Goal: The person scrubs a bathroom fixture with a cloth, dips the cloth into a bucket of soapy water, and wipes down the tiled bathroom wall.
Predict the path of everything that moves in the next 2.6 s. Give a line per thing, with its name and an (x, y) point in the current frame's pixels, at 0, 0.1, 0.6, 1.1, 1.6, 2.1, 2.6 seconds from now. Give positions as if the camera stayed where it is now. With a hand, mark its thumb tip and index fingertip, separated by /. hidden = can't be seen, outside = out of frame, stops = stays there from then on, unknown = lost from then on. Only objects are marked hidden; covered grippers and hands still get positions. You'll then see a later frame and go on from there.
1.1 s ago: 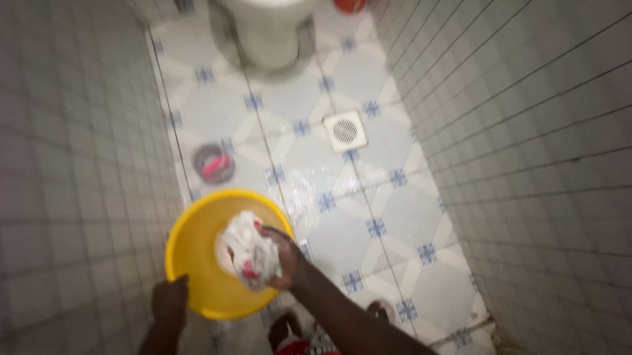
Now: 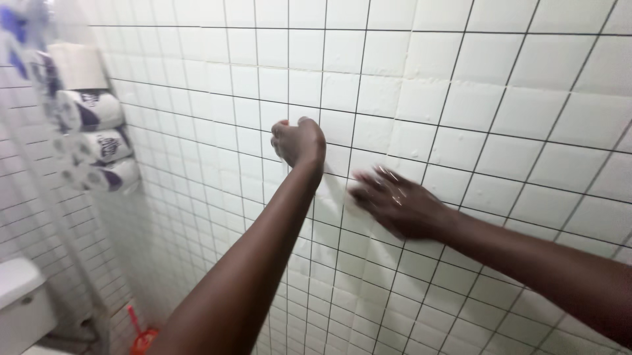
white cloth: (363, 205) (405, 200) (416, 127) (431, 33) (622, 79) (423, 213) outside
left hand: (300, 129)/(289, 133) (313, 117)/(286, 115) (325, 99)/(297, 71) (367, 111)/(348, 66) (370, 143)/(361, 100) (363, 209)/(363, 129) (395, 148)/(386, 27)
right hand: (372, 208)/(353, 192) (424, 212)/(399, 198) (337, 152)/(324, 125) (430, 58)/(405, 31) (589, 109)/(589, 62) (431, 244)/(410, 217) (629, 94)/(619, 55)

